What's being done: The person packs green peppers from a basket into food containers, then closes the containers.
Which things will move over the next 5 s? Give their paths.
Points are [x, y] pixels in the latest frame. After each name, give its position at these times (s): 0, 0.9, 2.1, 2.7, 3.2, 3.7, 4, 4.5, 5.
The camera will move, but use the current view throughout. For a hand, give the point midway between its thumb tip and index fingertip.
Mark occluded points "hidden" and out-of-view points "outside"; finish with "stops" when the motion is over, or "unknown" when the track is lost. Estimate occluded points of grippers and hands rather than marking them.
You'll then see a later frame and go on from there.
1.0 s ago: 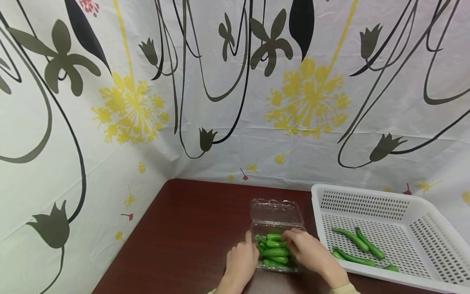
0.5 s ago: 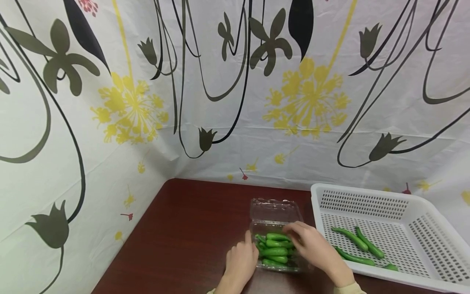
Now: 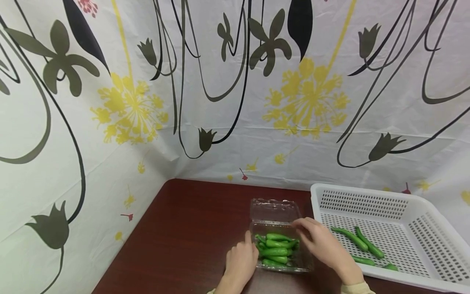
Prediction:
right hand: [298, 229] [311, 225] [327, 221] [333, 221] [337, 222] [339, 224] [341, 225] [345, 225] [349, 227]

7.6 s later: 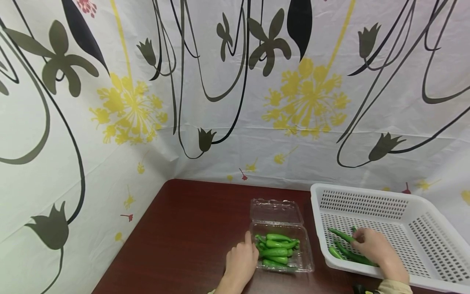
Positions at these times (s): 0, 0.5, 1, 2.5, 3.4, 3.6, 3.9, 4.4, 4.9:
green pepper with a tapered tip: hidden [347, 229] [346, 224] [327, 221] [316, 219] [314, 219] [312, 221] [308, 221] [305, 223]

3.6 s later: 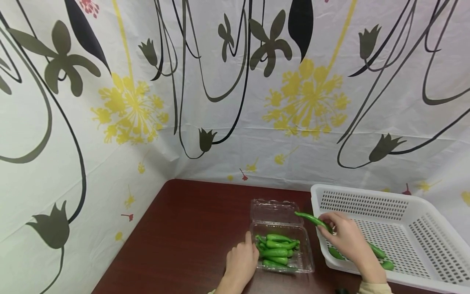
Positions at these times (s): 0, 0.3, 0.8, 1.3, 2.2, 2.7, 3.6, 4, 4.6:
green pepper with a tapered tip: [314, 220] [313, 221] [308, 221] [305, 223] [294, 227] [289, 231] [281, 238] [279, 239] [276, 243]
right hand: [323, 225] [321, 225] [316, 226] [313, 227] [302, 230] [297, 233] [290, 240] [288, 242] [287, 245]

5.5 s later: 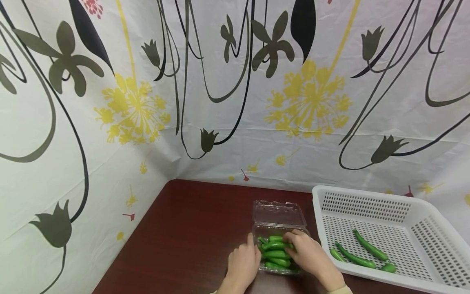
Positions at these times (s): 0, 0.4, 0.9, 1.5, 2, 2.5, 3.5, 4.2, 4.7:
right hand: [288, 247] [290, 243] [300, 235] [314, 227] [326, 225] [333, 225] [345, 227] [352, 230] [358, 234]

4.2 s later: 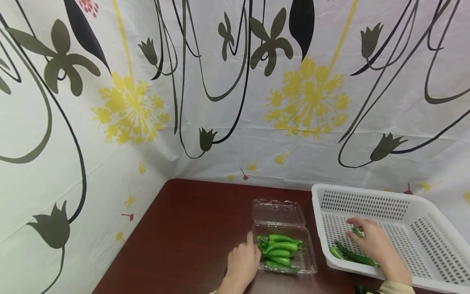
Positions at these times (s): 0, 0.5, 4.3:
right hand: [351, 228] [358, 232] [374, 235]

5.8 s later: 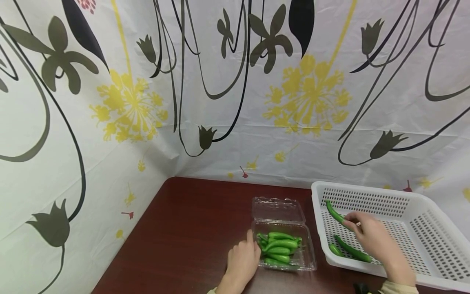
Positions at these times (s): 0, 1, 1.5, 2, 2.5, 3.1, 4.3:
curved green pepper with a stem: [339, 217] [325, 218] [319, 219] [316, 218] [311, 219] [308, 220] [298, 224]
right hand: [348, 221] [334, 223] [330, 224] [327, 224] [323, 225] [319, 225] [308, 227]

